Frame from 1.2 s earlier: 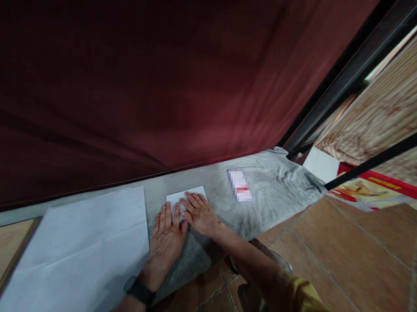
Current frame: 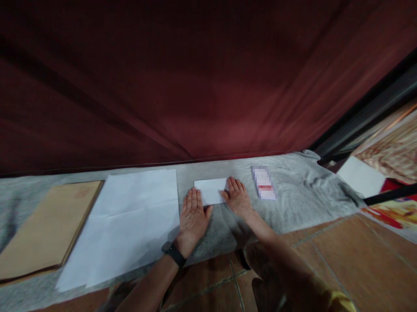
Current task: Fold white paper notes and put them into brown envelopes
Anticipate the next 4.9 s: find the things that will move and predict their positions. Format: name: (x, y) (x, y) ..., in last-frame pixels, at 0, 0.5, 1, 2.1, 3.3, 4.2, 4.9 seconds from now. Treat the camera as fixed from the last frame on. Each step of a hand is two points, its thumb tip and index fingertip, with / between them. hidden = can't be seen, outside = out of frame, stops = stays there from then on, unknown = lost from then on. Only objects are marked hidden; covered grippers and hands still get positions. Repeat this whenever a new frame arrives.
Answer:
left hand: (210, 207)/(199, 191) (210, 207)/(199, 191) (210, 207)/(200, 191) (214, 213)/(202, 195) (207, 213)/(199, 196) (207, 213)/(197, 197) (195, 196)/(191, 186)
right hand: (223, 192)/(227, 180) (227, 188)/(229, 185) (227, 188)/(228, 191) (228, 189)/(228, 192) (213, 201)/(213, 187) (227, 189)/(229, 184) (226, 186)/(226, 186)

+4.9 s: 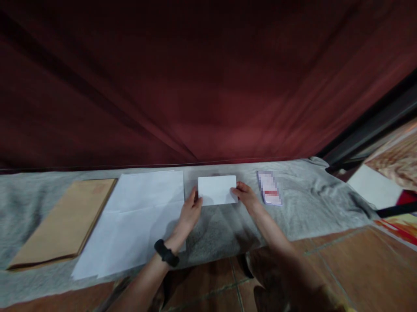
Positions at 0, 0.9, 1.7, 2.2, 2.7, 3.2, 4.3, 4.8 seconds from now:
folded white paper note: (217, 190) (214, 189) (213, 189) (213, 190) (212, 189) (217, 187) (221, 201) (220, 208)
left hand: (201, 197)/(197, 187) (208, 199)/(207, 195) (208, 201)/(206, 197) (208, 200)/(206, 197) (208, 200)/(205, 196) (211, 200)/(208, 195) (208, 206)/(213, 203) (205, 197)/(207, 197)
right hand: (231, 189)/(231, 189) (227, 192)/(229, 192) (259, 186)/(274, 185) (261, 188)/(275, 184) (265, 184)/(282, 178) (227, 198)/(225, 199) unknown

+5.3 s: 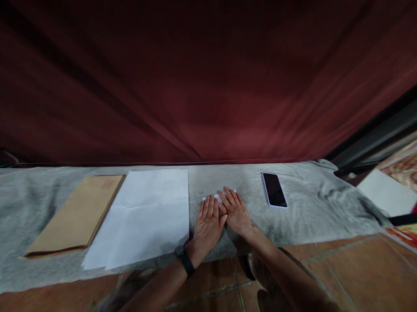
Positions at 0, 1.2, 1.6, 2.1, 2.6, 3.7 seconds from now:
folded white paper note: (220, 205) (221, 208) (223, 205) (229, 209) (233, 208) (226, 211)
large creased white paper sheet: (151, 213) (151, 213) (151, 213) (151, 213) (151, 213) (148, 223)
left hand: (223, 215)/(218, 199) (215, 226)/(216, 212) (210, 223)/(217, 216) (210, 208)/(207, 204) (220, 209)/(219, 212) (165, 186)/(161, 187)
right hand: (222, 206)/(219, 194) (226, 225)/(221, 205) (228, 221)/(221, 206) (237, 206)/(234, 205) (227, 210)/(223, 199) (224, 218)/(221, 204)

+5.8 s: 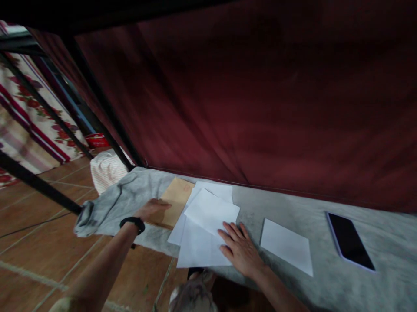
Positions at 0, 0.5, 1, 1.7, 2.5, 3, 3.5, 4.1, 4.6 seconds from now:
single brown envelope: hidden hidden hidden hidden (176, 201) (178, 205) (204, 205) (241, 205) (240, 209)
large creased white paper sheet: (202, 243) (212, 242) stops
right hand: (222, 248)/(218, 233) (222, 249)/(218, 232) (284, 231)/(285, 218) (297, 240)/(298, 226) (279, 248)/(275, 230) (278, 248)/(275, 230) (278, 246)/(274, 230) (274, 222)/(265, 216) (273, 221)/(268, 224)

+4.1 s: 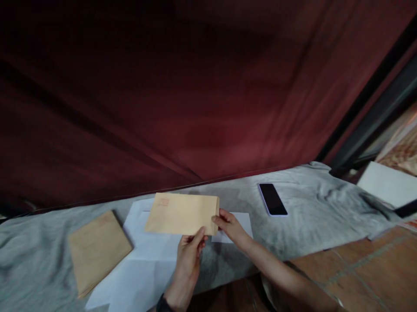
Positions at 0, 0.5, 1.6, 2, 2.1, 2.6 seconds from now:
single brown envelope: (182, 214) (181, 219) (201, 230) (197, 231) (196, 229) (206, 238)
left hand: (206, 229)/(201, 230) (210, 238)/(207, 241) (202, 247)/(204, 217) (196, 243)/(199, 215) (197, 242)/(199, 214) (205, 254)/(216, 226)
right hand: (211, 218)/(207, 214) (210, 218)/(210, 222) (224, 219)/(225, 220) (234, 204)/(231, 202) (232, 210)/(227, 212) (230, 244)/(222, 243)

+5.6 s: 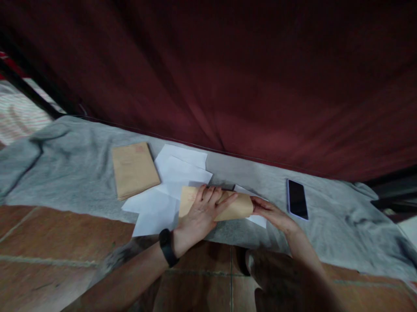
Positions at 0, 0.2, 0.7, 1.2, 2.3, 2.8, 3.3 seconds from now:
folded white paper note: (253, 208) (253, 208) (256, 208) (278, 192) (271, 207) (268, 204) (270, 201)
single brown envelope: (216, 205) (212, 200) (212, 199) (210, 196) (217, 198) stops
left hand: (218, 218)/(235, 195) (216, 213)/(229, 187) (210, 208)/(224, 184) (208, 205)/(221, 180) (215, 208)/(229, 184) (217, 210)/(232, 185) (218, 210)/(230, 184)
right hand: (252, 209)/(246, 199) (258, 202)/(252, 194) (256, 206)/(258, 196) (286, 195)/(283, 193) (270, 198)/(269, 193) (265, 199)/(261, 202) (265, 195)/(259, 200)

